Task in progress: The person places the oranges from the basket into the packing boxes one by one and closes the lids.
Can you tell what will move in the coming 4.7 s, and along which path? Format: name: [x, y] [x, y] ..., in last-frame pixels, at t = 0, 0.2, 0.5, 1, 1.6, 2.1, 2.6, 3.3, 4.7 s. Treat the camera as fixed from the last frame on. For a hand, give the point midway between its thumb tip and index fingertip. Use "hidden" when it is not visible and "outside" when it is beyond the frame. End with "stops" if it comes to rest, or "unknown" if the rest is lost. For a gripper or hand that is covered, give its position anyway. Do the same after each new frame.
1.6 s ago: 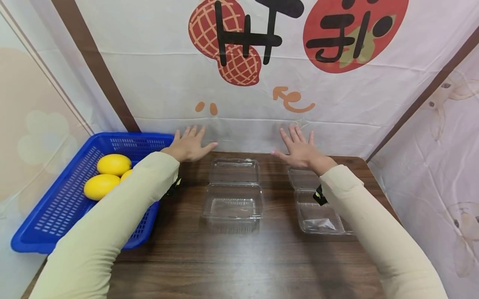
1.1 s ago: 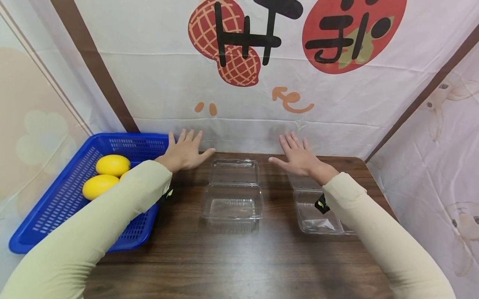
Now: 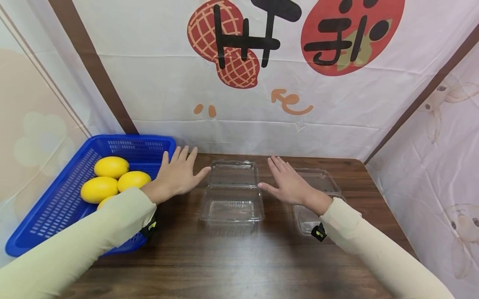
right hand: [255, 172] [250, 178] [244, 187] [236, 197] [235, 206] stops

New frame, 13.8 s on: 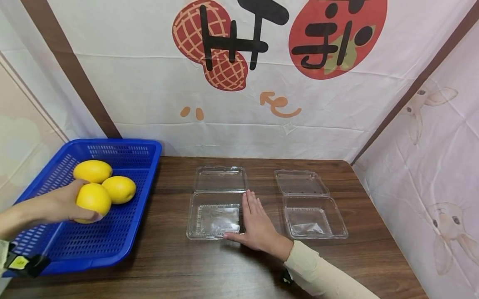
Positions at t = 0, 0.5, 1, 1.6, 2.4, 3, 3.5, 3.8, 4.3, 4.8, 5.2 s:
yellow lemon-shaped fruit: [94, 202] [96, 200] [100, 199] [104, 199] [110, 197] [116, 197] [123, 194] [128, 193] [138, 193] [141, 193] [146, 192]
left hand: [85, 200] [88, 198] [93, 197] [97, 196] [103, 194] [111, 194] [120, 194] [125, 194] [135, 192] [139, 192] [144, 192]

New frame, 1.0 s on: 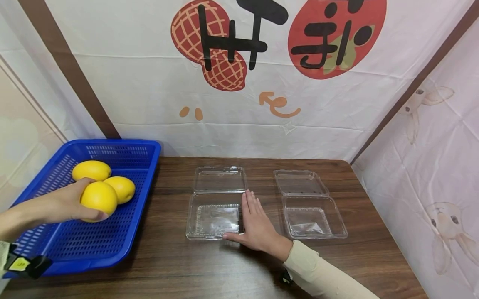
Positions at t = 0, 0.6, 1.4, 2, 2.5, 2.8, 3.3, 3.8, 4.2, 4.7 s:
yellow lemon-shaped fruit: [99, 200] [102, 200] [108, 198] [115, 198] [121, 195] [127, 194] [137, 193] [140, 194] [146, 193] [154, 192]
left hand: [92, 197] [96, 197] [102, 195] [110, 195] [118, 194] [124, 194] [134, 193] [138, 193] [143, 192] [152, 192]

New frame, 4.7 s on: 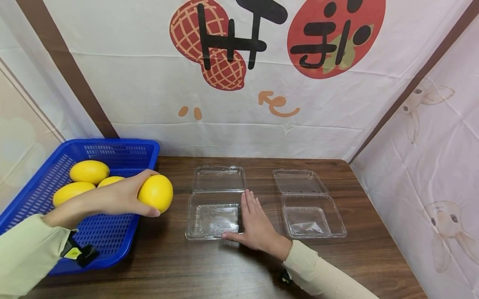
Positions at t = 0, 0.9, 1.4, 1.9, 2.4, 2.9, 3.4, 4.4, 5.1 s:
yellow lemon-shaped fruit: [155, 194] [173, 195] [187, 196] [197, 198] [208, 201] [215, 203] [222, 206] [228, 212] [230, 214]
left hand: [152, 194] [169, 195] [182, 198] [192, 201] [202, 205] [208, 206] [215, 209] [221, 216] [224, 215]

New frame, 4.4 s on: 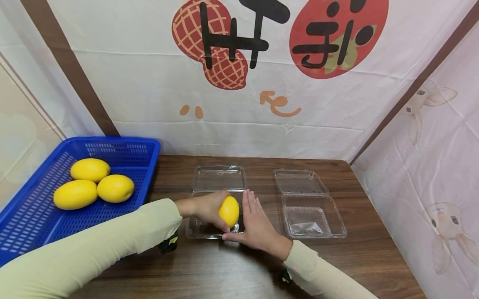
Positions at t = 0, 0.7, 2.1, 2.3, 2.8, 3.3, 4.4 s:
left hand: [221, 215] [224, 215] [227, 210] [226, 209] [225, 205] [222, 199] [223, 192]

